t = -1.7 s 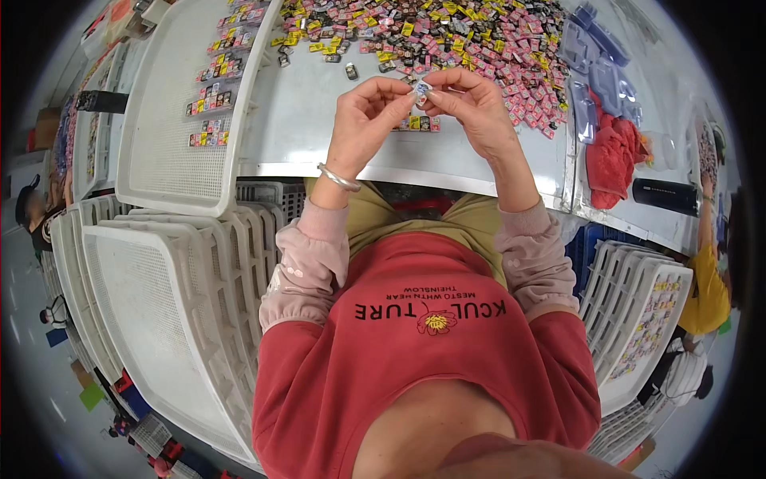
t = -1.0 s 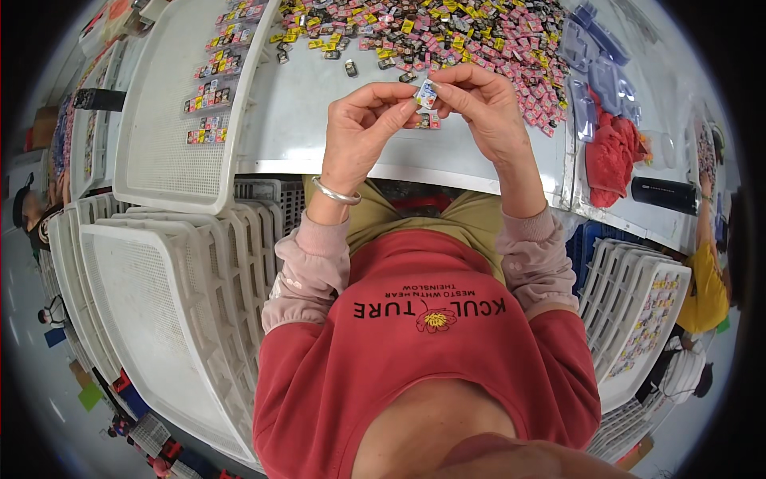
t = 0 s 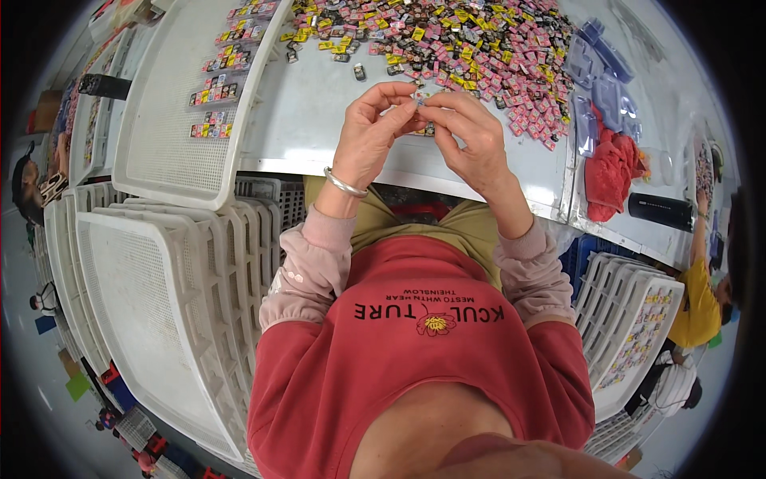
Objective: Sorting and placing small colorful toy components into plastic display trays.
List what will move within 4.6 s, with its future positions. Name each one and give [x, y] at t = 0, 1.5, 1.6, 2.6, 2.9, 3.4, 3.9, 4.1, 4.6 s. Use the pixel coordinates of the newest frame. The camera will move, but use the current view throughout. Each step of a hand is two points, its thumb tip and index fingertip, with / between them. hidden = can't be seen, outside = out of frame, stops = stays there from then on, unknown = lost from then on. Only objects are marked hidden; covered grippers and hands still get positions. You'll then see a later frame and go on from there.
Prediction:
blue and white miniature carton: [419, 98] [430, 105] [430, 107] [424, 105] [421, 112] [415, 127] [420, 138] [420, 138] [422, 130]
left hand: [410, 103]/[415, 90] [417, 119]/[419, 94] [418, 120]/[419, 93] [413, 116]/[416, 93] [397, 98]/[407, 87] [406, 97]/[420, 105] [418, 110]/[429, 120] [418, 110]/[429, 120] [411, 108]/[424, 110]
right hand: [441, 118]/[426, 108] [436, 122]/[432, 90] [438, 127]/[432, 91] [441, 108]/[433, 94] [441, 115]/[438, 98] [418, 142]/[425, 124] [422, 157]/[436, 135] [422, 157]/[436, 135] [434, 147]/[439, 125]

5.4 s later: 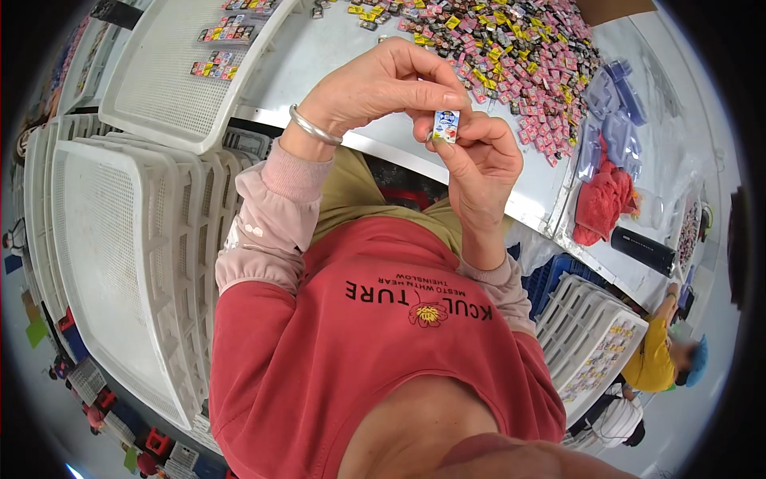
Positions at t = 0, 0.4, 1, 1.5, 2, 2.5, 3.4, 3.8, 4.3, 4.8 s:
blue and white miniature carton: [445, 126] [448, 127] [453, 123] [459, 116] [469, 87] [439, 99] stops
right hand: [442, 144]/[462, 131] [443, 146]/[463, 133] [452, 144]/[471, 116] [460, 138]/[473, 114] [477, 88]/[473, 77] [442, 98]/[445, 93] [442, 113]/[437, 95] [454, 115]/[440, 93] [445, 114]/[448, 112] [453, 116]/[448, 116]

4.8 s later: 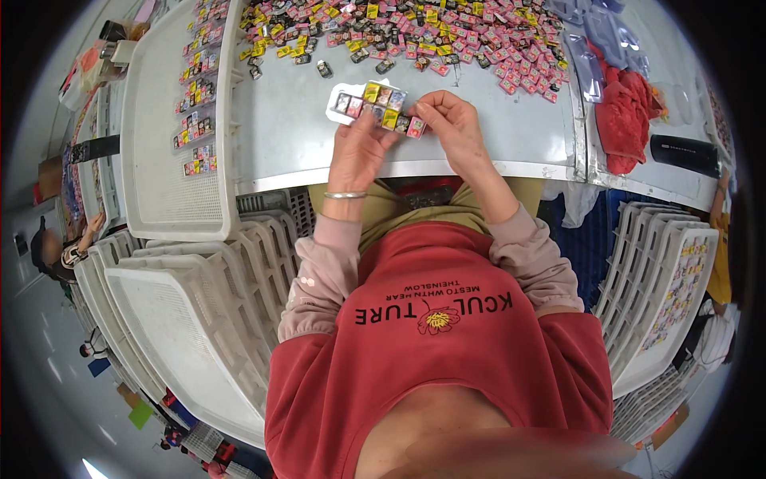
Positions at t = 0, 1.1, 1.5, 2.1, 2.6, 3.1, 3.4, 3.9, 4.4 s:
clear plastic tray filled with miniature cartons: [376, 109] [295, 138] [197, 165] [208, 167] [197, 167] stops
left hand: [366, 110]/[373, 98] [294, 129]/[297, 107] [192, 166]/[195, 165] [204, 167]/[197, 173] [312, 120]/[306, 105] [343, 126]/[343, 113] unknown
right hand: [420, 105]/[416, 106] [393, 97]/[390, 69] [411, 119]/[406, 106] [416, 130]/[412, 118] [504, 64]/[504, 58] [570, 74]/[577, 75] [575, 71]/[580, 77] [591, 68]/[592, 66] [488, 72]/[485, 65]

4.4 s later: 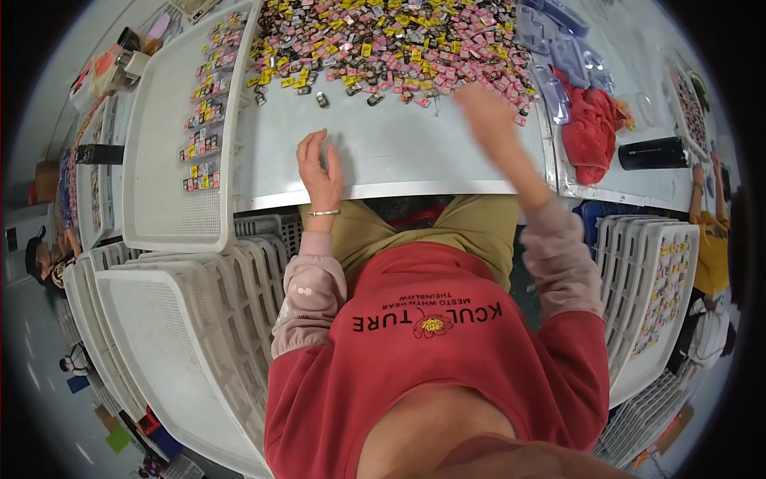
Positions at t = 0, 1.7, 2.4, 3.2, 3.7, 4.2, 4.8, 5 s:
black miniature carton: hidden [379, 125] [373, 115] [357, 142] [350, 149] stops
pink miniature carton: hidden hidden hidden hidden hidden [420, 98] [390, 123] [380, 124]
left hand: [333, 149]/[330, 135] [377, 135]/[375, 122] [346, 134]/[343, 129] [369, 165]/[341, 126] [366, 165]/[349, 136] [357, 167]/[358, 152] stops
right hand: [462, 103]/[460, 96] [392, 123]/[386, 115] [386, 117]/[376, 107] [366, 143]/[363, 136] [364, 142]/[354, 137] [433, 99]/[427, 90] [394, 115]/[391, 113] [385, 117]/[382, 115]

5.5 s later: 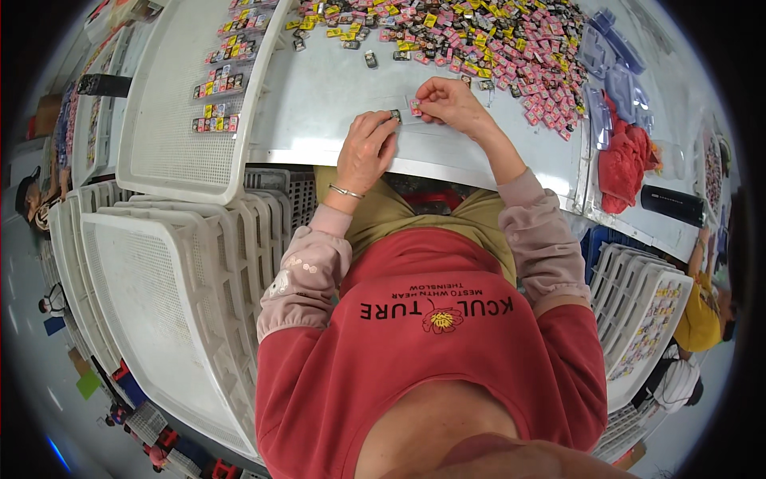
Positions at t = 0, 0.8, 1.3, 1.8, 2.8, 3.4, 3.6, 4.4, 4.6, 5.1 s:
pink miniature carton: [416, 109] [405, 120] stops
yellow miniature carton: hidden hidden [493, 77] [455, 83] [412, 120] stops
dark brown miniature carton: [471, 81] [471, 81] [471, 81] [471, 81] [471, 81] [459, 76] [449, 109] [423, 122] [422, 123] [418, 119]
left hand: [391, 138]/[396, 123] [390, 139]/[398, 121] [392, 140]/[397, 120] [388, 132]/[386, 112] [401, 147]/[410, 126] [345, 119]/[343, 102] [396, 140]/[398, 117] [407, 152]/[414, 131] stops
right hand: [420, 106]/[415, 99] [473, 71]/[474, 59] [487, 68]/[486, 62] [462, 76]/[450, 72] [471, 81]/[467, 72] [445, 77]/[441, 65] [441, 106]/[436, 92] [432, 118]/[426, 111] [432, 120]/[427, 114] [445, 113]/[439, 105]

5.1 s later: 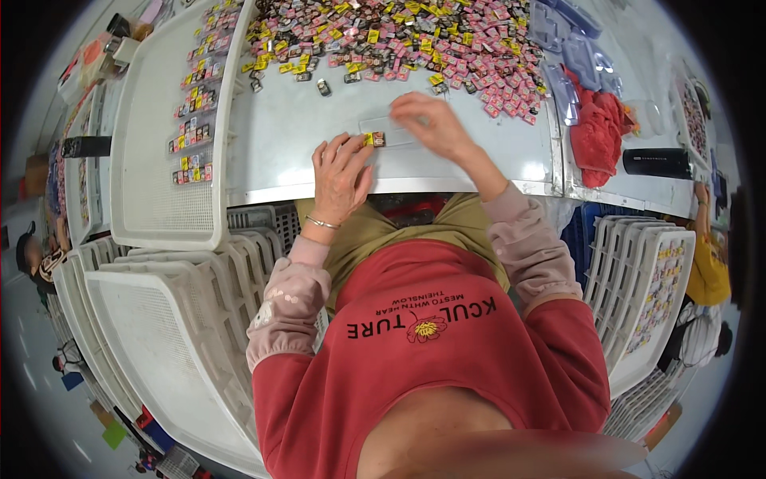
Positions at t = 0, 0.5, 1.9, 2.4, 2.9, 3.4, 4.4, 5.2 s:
pale blue miniature carton: hidden hidden [414, 99] [386, 136] [387, 138] [387, 138] hidden hidden
pink miniature carton: [412, 96] [412, 96] [412, 96] [412, 96] [412, 96] [412, 93] [398, 141] hidden
left hand: [369, 168]/[373, 147] [372, 165]/[384, 141] [344, 155]/[345, 138] [386, 165]/[390, 144] [376, 163]/[383, 146] [338, 156]/[344, 143] [385, 159]/[388, 140] [388, 159]/[394, 138]
right hand: [403, 124]/[396, 117] [456, 53]/[455, 46] [419, 103]/[411, 92] [396, 135]/[395, 130] [440, 98]/[434, 91] [419, 94]/[404, 81] [407, 133]/[399, 127] [439, 100]/[437, 93]

